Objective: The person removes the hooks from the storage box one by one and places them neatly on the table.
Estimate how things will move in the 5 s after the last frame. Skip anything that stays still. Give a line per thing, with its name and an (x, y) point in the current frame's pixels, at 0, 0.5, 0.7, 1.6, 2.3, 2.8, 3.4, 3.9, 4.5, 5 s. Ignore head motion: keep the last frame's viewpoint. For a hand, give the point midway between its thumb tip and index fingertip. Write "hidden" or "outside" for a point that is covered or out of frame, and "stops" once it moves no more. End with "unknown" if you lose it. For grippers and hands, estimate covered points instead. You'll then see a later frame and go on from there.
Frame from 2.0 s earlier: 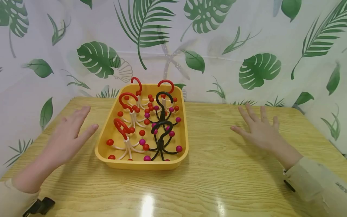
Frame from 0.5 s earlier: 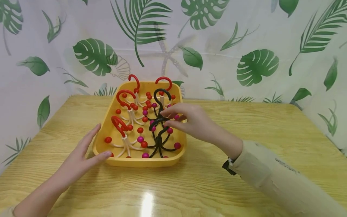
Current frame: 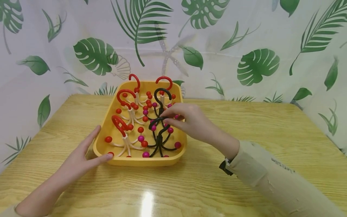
black multi-claw hook with magenta balls: (159, 140) (164, 123) (173, 116) (202, 95) (200, 100) stops
right hand: (169, 120) (175, 103) (185, 91) (212, 76) (210, 83) (209, 85) (209, 86) (204, 81) (155, 97) (134, 119)

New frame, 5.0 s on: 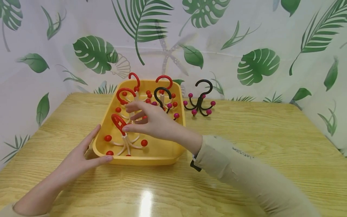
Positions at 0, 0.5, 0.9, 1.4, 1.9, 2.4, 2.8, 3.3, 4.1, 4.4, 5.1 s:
red and white multi-claw hook: (125, 139) (125, 139) (126, 138) (130, 123) (157, 103) (188, 100) (211, 95) (230, 95) (235, 100) (235, 102) (236, 106)
right hand: (134, 118) (131, 121) (133, 123) (143, 107) (175, 84) (205, 79) (228, 75) (246, 77) (249, 85) (248, 87) (247, 91)

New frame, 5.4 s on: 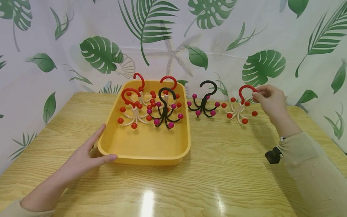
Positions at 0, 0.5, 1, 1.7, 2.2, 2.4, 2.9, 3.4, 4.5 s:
right hand: (252, 94) (252, 94) (252, 93) (252, 88) (238, 77) (219, 78) (186, 85) (175, 91) (178, 89)

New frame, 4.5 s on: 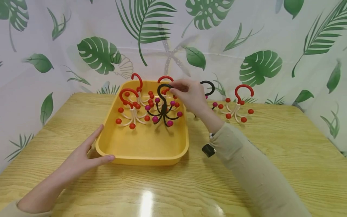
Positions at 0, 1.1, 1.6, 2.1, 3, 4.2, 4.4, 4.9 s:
black multi-claw hook with magenta balls: (164, 108) (199, 103) (211, 109) (211, 115) (207, 120) stops
right hand: (176, 90) (214, 80) (224, 88) (222, 95) (217, 102) (219, 103) stops

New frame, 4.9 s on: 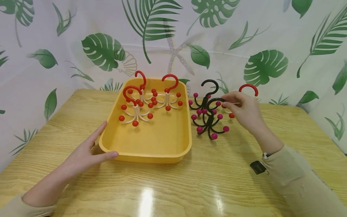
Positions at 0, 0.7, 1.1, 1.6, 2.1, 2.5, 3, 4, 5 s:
red and white multi-claw hook: (137, 109) (137, 109) (137, 109) (137, 109) (137, 109) (137, 109) (137, 112) (151, 110) (223, 120)
right hand: (224, 102) (209, 94) (190, 87) (168, 83) (153, 83) (144, 90) (145, 97) (161, 91) (240, 98)

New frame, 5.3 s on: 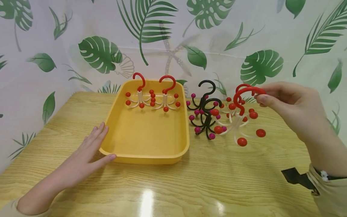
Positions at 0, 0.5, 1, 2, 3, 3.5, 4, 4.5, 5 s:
red and white multi-claw hook: (237, 120) (248, 120) (246, 122) (242, 126) stops
right hand: (255, 98) (263, 100) (259, 104) (255, 109) (256, 109) (256, 109) (252, 104) (231, 90) (195, 86)

